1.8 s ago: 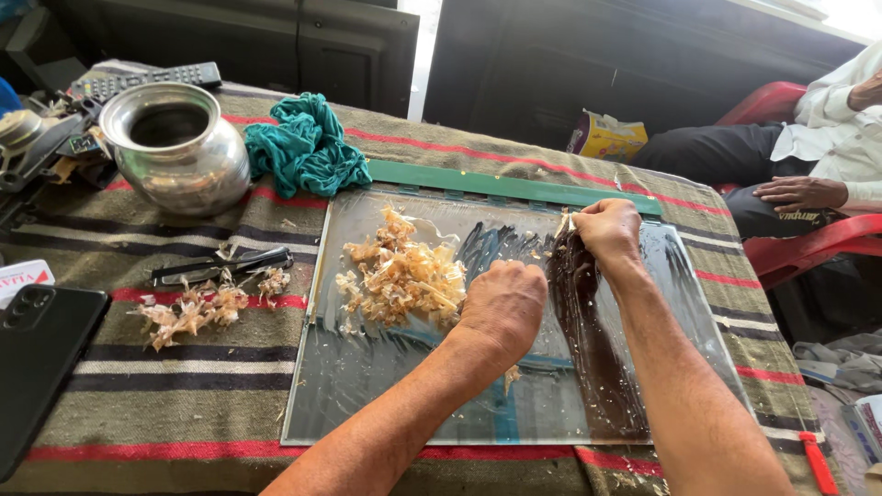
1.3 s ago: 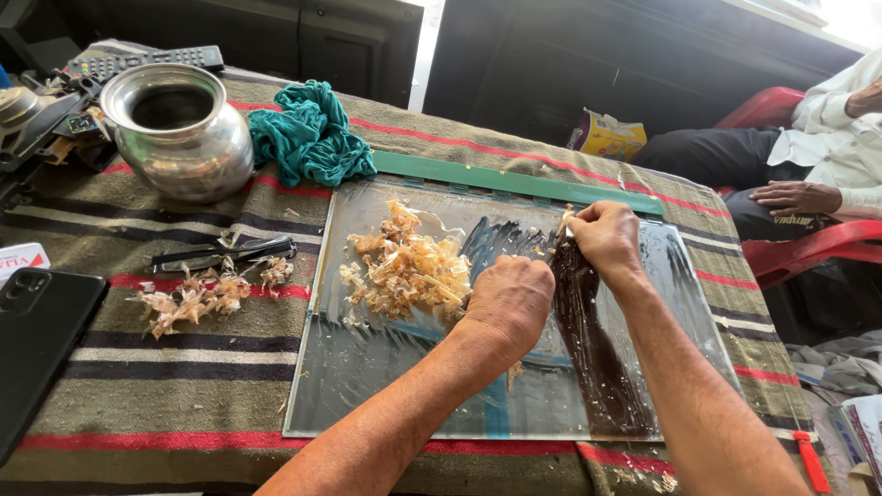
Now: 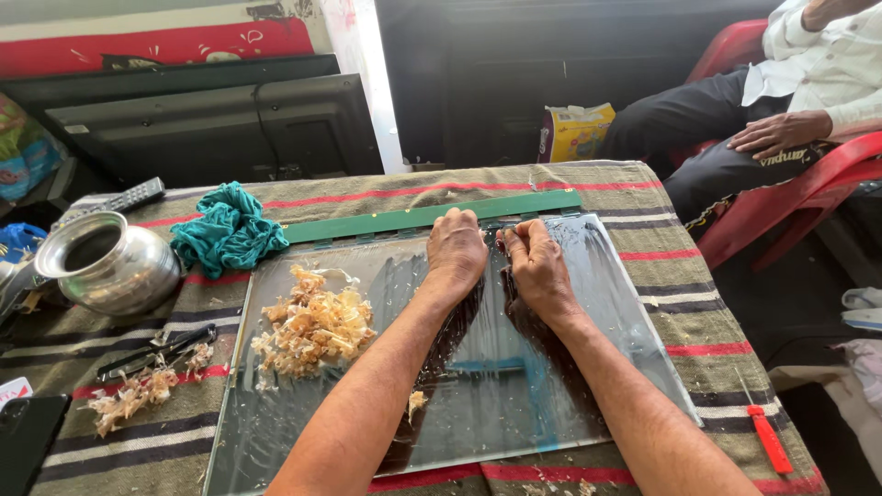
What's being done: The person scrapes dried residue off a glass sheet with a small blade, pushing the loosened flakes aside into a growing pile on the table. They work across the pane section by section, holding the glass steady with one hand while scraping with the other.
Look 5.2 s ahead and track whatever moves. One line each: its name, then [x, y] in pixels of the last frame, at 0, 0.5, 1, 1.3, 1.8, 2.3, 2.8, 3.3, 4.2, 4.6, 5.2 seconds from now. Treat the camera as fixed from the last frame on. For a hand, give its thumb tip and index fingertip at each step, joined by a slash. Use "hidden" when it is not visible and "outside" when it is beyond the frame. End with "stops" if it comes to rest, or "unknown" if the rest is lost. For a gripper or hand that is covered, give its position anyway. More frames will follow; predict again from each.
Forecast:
left hand: [481, 233]/[473, 228] [467, 230]/[460, 231] [482, 230]/[471, 233] [479, 233]/[471, 229] [475, 230]/[464, 232] [458, 227]/[455, 230] [474, 241]/[462, 241] [458, 230]/[450, 235] [410, 316]/[415, 312] [415, 329]/[423, 323] [419, 345]/[426, 345]
right hand: [509, 231]/[513, 237] [506, 232]/[513, 242] [506, 231]/[511, 239] [506, 231]/[511, 238] [507, 232]/[509, 239] [506, 232]/[509, 239] [505, 233]/[510, 240] [505, 234]/[510, 241] [487, 226]/[494, 227] [487, 227]/[493, 229] [486, 235]/[493, 235]

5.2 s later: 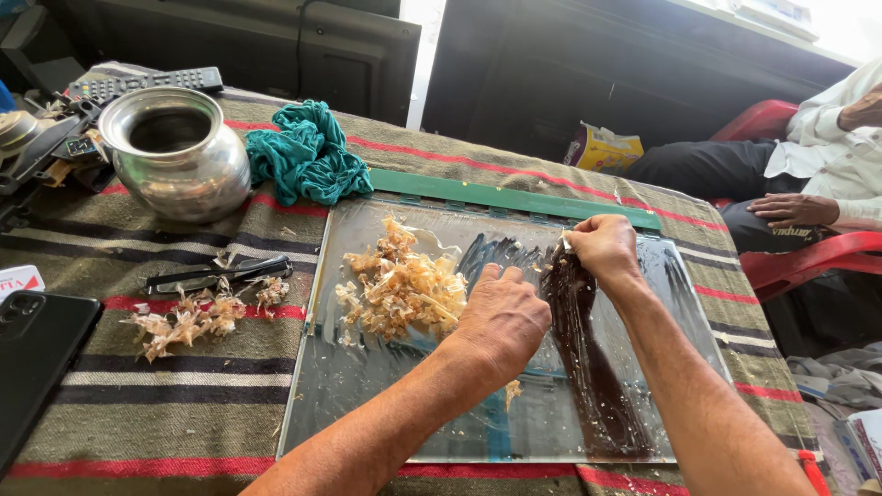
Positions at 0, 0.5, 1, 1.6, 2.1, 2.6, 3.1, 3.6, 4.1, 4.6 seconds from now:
small razor blade: [566, 241] [569, 234] [563, 240] [580, 243] [563, 241] [568, 255] [563, 238] [548, 277] [569, 235] [569, 235]
left hand: [517, 333]/[522, 334] [524, 323]/[529, 319] [527, 332]/[531, 334] [517, 332]/[528, 325] [531, 341]/[536, 339] [530, 345]/[533, 346] [531, 352]/[533, 353] [532, 355]/[530, 357] [529, 358]/[532, 357] [530, 365]/[534, 360]
right hand: [567, 234]/[572, 236] [570, 225]/[574, 229] [562, 235]/[568, 239] [578, 236]/[582, 241] [563, 233]/[570, 235] [568, 245]/[573, 248] [561, 233]/[568, 237] [551, 263]/[555, 265] [569, 228]/[574, 233] [569, 227]/[575, 233]

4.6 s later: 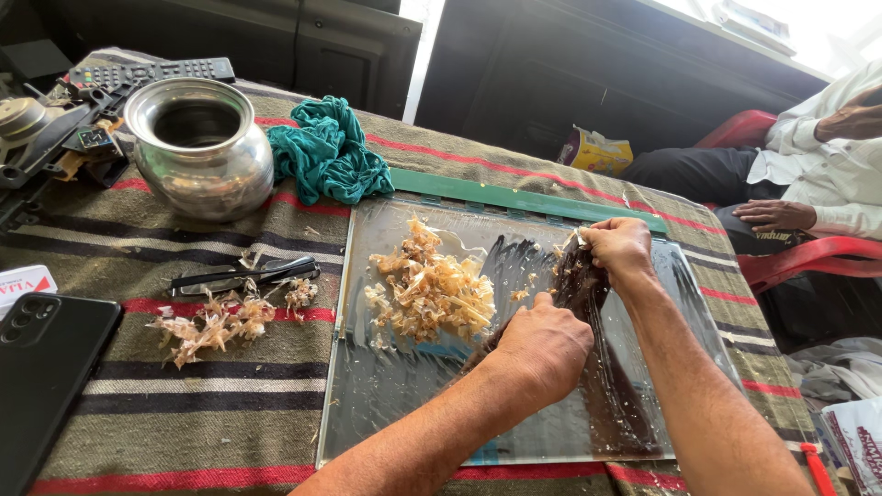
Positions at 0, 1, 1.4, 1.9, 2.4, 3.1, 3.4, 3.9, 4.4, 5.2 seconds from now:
small razor blade: [582, 238] [575, 242] [566, 252] [575, 277] [613, 264] stops
left hand: [559, 365]/[562, 361] [561, 367]/[563, 360] [560, 366]/[562, 360] [550, 361]/[550, 361] [588, 251]/[573, 240] [568, 232]/[558, 230] [566, 230]/[555, 227] [554, 229]/[544, 229] [547, 227]/[536, 228] [558, 236]/[532, 230]
right hand: [581, 231]/[587, 236] [574, 235]/[580, 238] [566, 243]/[572, 245] [575, 264]/[579, 267] [614, 257]/[610, 262] [617, 262]/[614, 259] stops

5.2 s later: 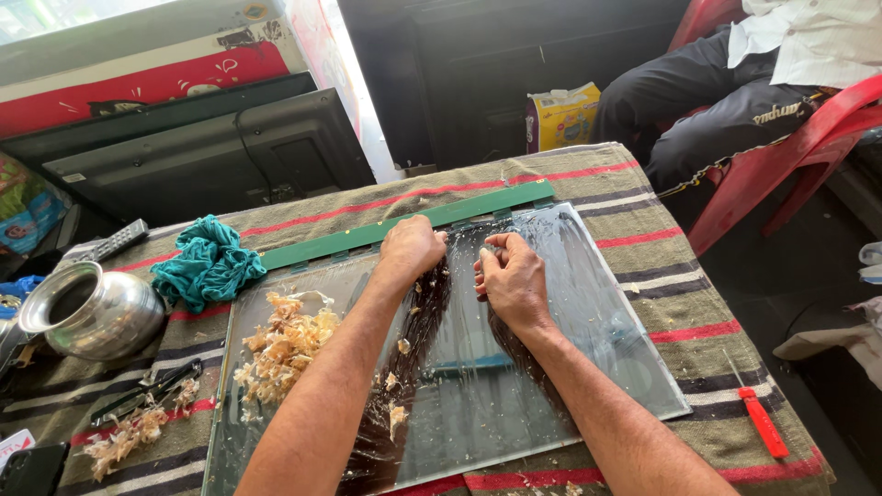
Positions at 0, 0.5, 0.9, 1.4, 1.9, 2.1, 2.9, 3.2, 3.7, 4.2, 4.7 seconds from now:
large heap of orange residue flakes: [285, 350] [285, 350] [285, 350] [285, 350] [285, 350] [285, 350] [285, 350] [314, 337] [346, 336] [361, 332] [347, 346]
left hand: [445, 237]/[425, 240] [432, 228]/[421, 237] [419, 240]/[420, 239] [434, 250]/[424, 255] [409, 249]/[400, 263] [371, 268]/[376, 253] [311, 362]/[259, 308] [319, 330]/[280, 286] [392, 371]/[344, 295] [409, 354]/[370, 283] [369, 312]/[360, 329]
right hand: [483, 250]/[484, 243] [484, 250]/[486, 244] [483, 251]/[484, 244] [483, 251]/[484, 244] [483, 250]/[485, 242] [484, 249]/[484, 242] [479, 246]/[484, 236] [476, 246]/[481, 237] [472, 249]/[478, 239] [472, 249]/[475, 241] [468, 264]/[478, 263]

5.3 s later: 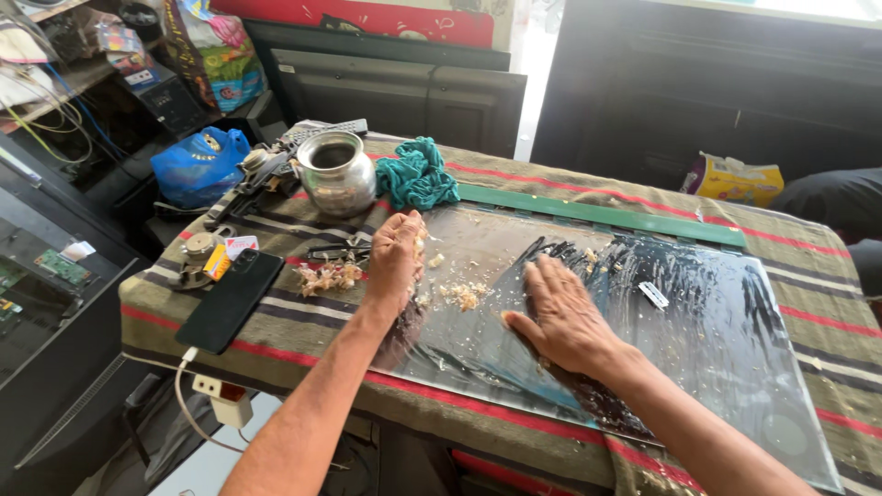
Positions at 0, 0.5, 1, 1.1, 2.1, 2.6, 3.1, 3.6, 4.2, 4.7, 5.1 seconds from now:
large heap of orange residue flakes: [413, 252] [410, 262] [431, 270] [432, 271] [316, 276] [313, 281] stops
small clump of residue flakes: hidden hidden hidden hidden [460, 299] [460, 299] [460, 299] [460, 299] [463, 298] [524, 318] [529, 343]
left hand: [414, 214]/[418, 234] [416, 225]/[426, 234] [438, 244]/[448, 233] [439, 241]/[450, 237] [313, 225]/[323, 246] [291, 228]/[295, 215] [319, 233]/[325, 203] [399, 225]/[405, 208] [425, 288]/[421, 276] [434, 299]/[429, 300] [433, 303]/[430, 302]
right hand: [508, 316]/[532, 262] [438, 308]/[432, 297] [485, 310]/[481, 309] [491, 300]/[490, 307] [332, 256]/[331, 251] [298, 252]/[296, 221] [332, 213]/[322, 197] [474, 246]/[473, 250] [459, 302]/[459, 292] [524, 313]/[524, 315] [529, 345]/[529, 344]

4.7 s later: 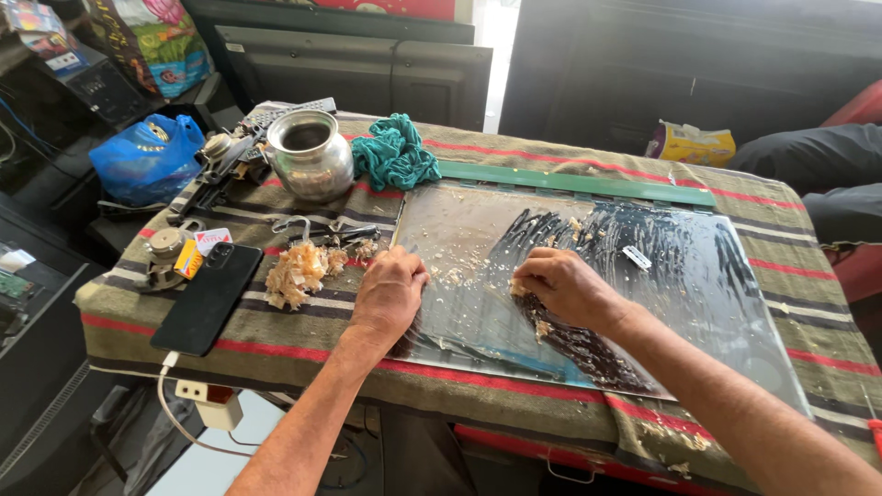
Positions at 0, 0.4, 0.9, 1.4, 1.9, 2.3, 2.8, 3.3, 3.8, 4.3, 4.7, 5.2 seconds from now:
small razor blade: [637, 258] [637, 258] [637, 258] [637, 258] [637, 258] [637, 258] [663, 244] [628, 232] [620, 220] [620, 211] [615, 199] [610, 197]
glass panel with green strip: [575, 285] [575, 285] [575, 285] [575, 285] [590, 286] [600, 299] [619, 294] [609, 301] [597, 304] [588, 299] stops
small clump of residue flakes: [520, 287] [527, 311] [535, 324] [319, 234] hidden hidden hidden hidden hidden hidden hidden hidden
left hand: [427, 276]/[422, 278] [426, 280]/[424, 279] [398, 279]/[388, 271] [394, 280]/[389, 278] [404, 295]/[401, 285] [442, 332]/[439, 321] [429, 258]/[430, 255] [468, 226]/[457, 220] [477, 239]/[469, 219] [487, 259]/[482, 231] [510, 273]/[501, 237] [515, 277]/[512, 242]
right hand: [517, 283]/[517, 284] [525, 312]/[525, 312] [544, 323]/[537, 318] [334, 230]/[322, 228] [434, 235]/[433, 236] [696, 243]/[697, 238] [675, 251]/[675, 249] [653, 235]/[650, 234] [640, 226]/[641, 225] [640, 216]/[644, 215] [634, 205]/[636, 207] [630, 205]/[635, 208]

